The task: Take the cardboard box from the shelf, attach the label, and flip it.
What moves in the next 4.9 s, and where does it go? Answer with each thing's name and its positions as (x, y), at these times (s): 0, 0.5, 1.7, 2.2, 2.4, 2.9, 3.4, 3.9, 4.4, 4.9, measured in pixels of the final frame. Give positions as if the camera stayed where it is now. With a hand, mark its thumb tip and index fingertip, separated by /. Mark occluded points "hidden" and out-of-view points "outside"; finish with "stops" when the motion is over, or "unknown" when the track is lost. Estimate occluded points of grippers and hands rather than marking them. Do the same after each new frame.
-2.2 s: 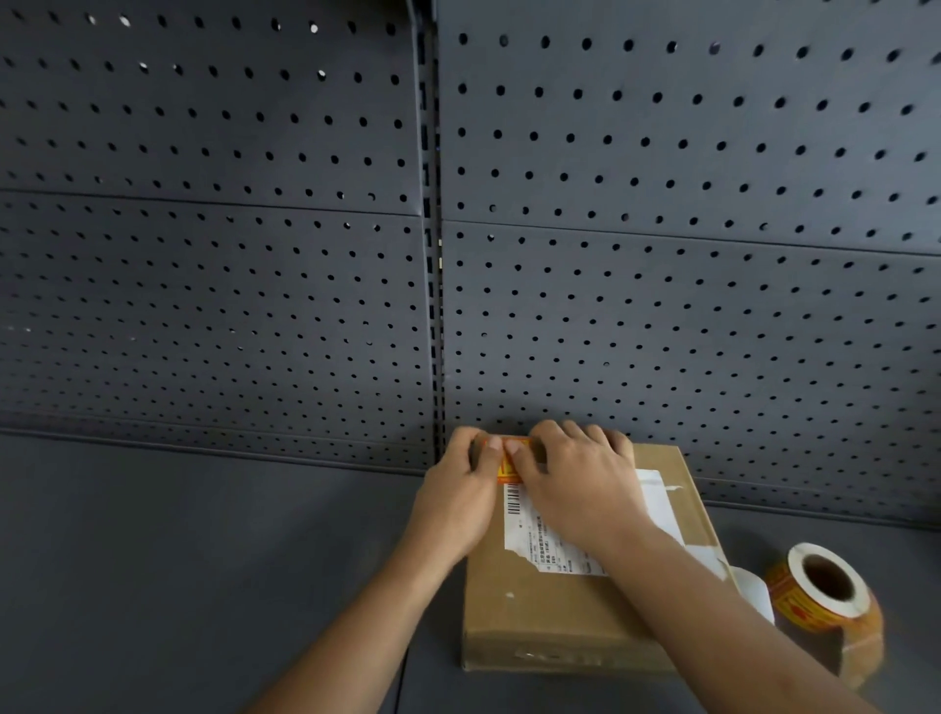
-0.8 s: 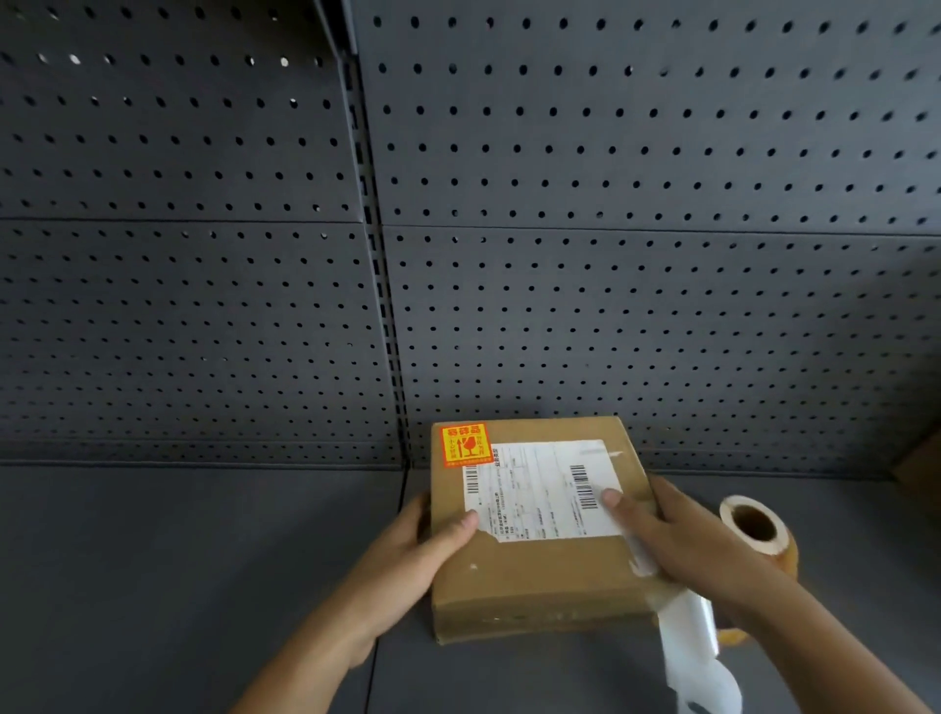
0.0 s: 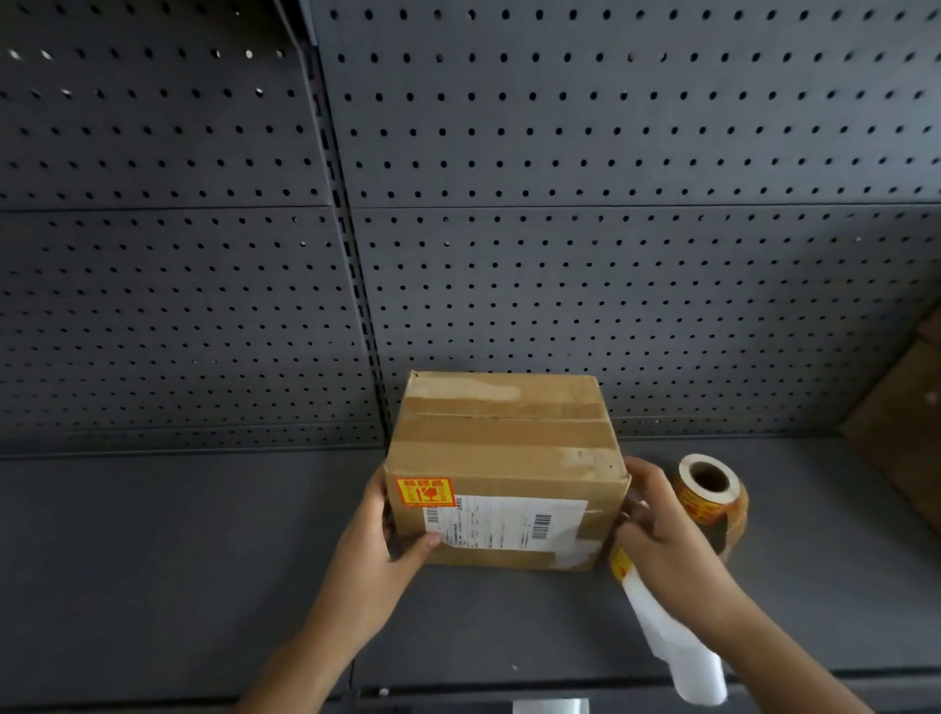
brown MAKEUP cardboard box: (506, 468) (509, 468) (514, 489) (515, 487) (507, 490) (510, 477) (510, 481) (506, 498) (512, 512) (521, 503)
left hand: (435, 541)/(413, 472) (446, 575)/(431, 521) (488, 633)/(425, 518) (484, 595)/(434, 509) (445, 572)/(405, 510) (387, 491)/(405, 480) (435, 550)/(399, 472) (410, 463)/(431, 479) (429, 466)/(397, 443) (562, 501)/(563, 485)
right hand: (626, 533)/(602, 474) (605, 379)/(578, 390) (597, 378)/(569, 392) (558, 359)/(532, 384) (604, 384)/(573, 396) (649, 478)/(622, 464) (580, 518)/(581, 443) (593, 466)/(577, 464) (658, 456)/(647, 443) (686, 544)/(668, 520)

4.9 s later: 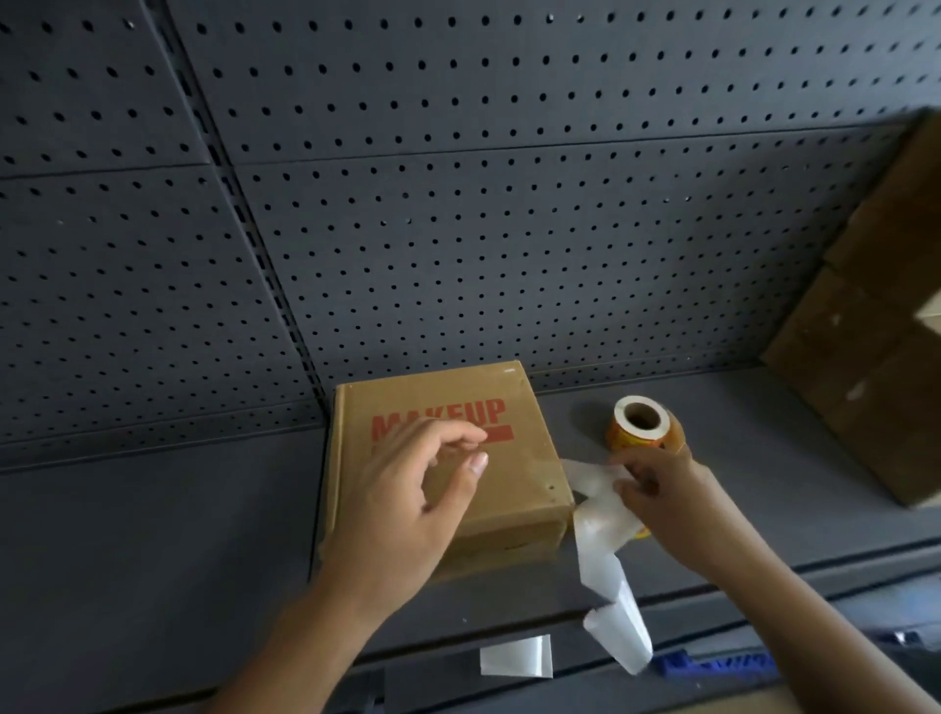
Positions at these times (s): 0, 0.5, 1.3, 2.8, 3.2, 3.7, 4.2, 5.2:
roll of yellow fragile stickers with backing strip: (641, 433) (680, 471) (655, 439) (643, 416) (644, 436) (631, 429) stops
yellow and red fragile label: hidden hidden (644, 421) (640, 442) (722, 415) (686, 369) (514, 382) (374, 394)
left hand: (484, 455)/(487, 439) (650, 444)/(642, 402) (605, 400)/(597, 390) (632, 448)/(643, 442) (632, 460)/(634, 440) (640, 428)/(649, 432) (494, 388)/(516, 385) (358, 382)/(346, 414)
right hand: (619, 481)/(602, 461) (702, 385)/(687, 394) (629, 443)/(627, 398) (650, 446)/(653, 448) (730, 399)/(730, 404) (727, 369)/(724, 360) (525, 426)/(517, 406) (386, 377)/(379, 383)

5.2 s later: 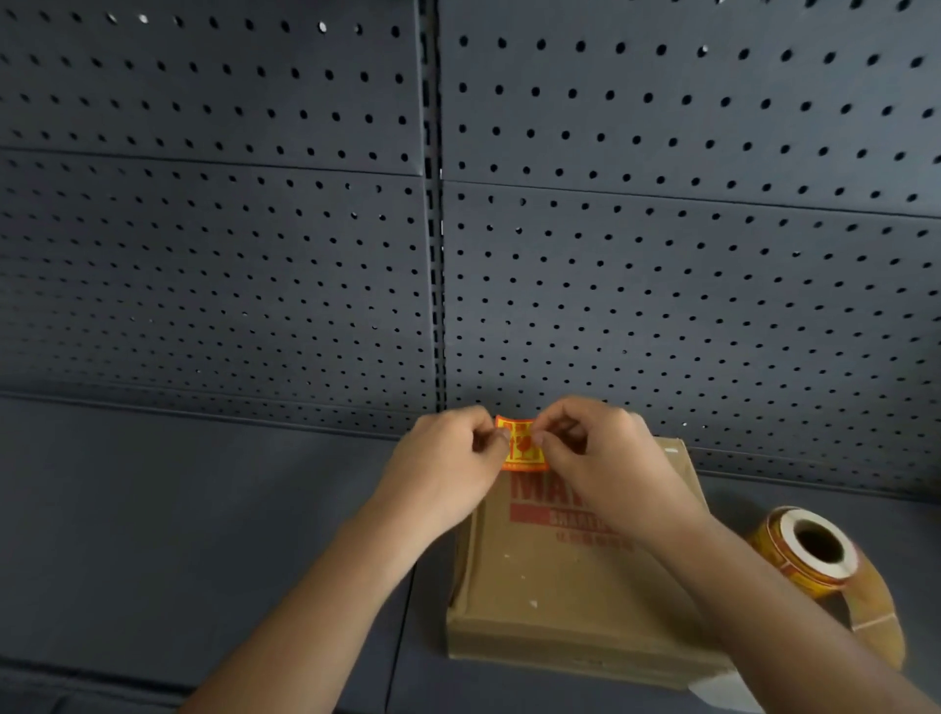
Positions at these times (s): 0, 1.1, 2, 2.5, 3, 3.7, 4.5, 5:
brown MAKEUP cardboard box: (576, 567) (576, 567) (576, 567) (585, 557) (715, 523) outside hidden hidden
yellow and red fragile label: (522, 445) (515, 444) (513, 444) (502, 447) (588, 382) outside hidden hidden
left hand: (506, 427)/(488, 459) (507, 421)/(501, 420) (486, 419)/(498, 431) (503, 476)/(492, 477) (590, 475)/(561, 387) outside unknown
right hand: (539, 429)/(532, 436) (527, 435)/(547, 412) (554, 418)/(547, 424) (642, 507)/(673, 477) (758, 517)/(780, 452) outside unknown

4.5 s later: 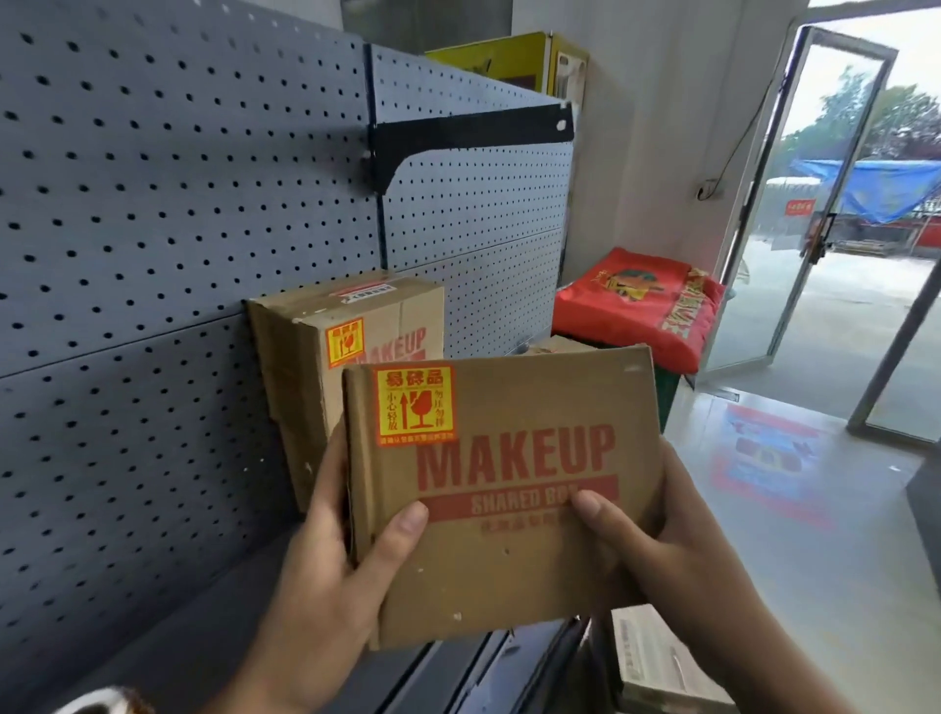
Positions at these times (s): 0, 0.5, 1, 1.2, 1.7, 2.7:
brown MAKEUP cardboard box: (504, 493) (524, 385) (506, 359) (510, 361) (491, 373) (454, 375)
yellow and red fragile label: (415, 405) (454, 327) (444, 329) (449, 342) (439, 370) (405, 389)
left hand: (423, 493)/(367, 401) (488, 403)/(415, 335) (488, 389)/(393, 336) (512, 388)/(405, 350) (486, 423)/(402, 384) (446, 426)/(371, 408)
right hand: (582, 503)/(597, 440) (579, 387)/(576, 345) (561, 364)/(539, 326) (546, 372)/(538, 330) (538, 381)/(512, 343) (505, 396)/(486, 345)

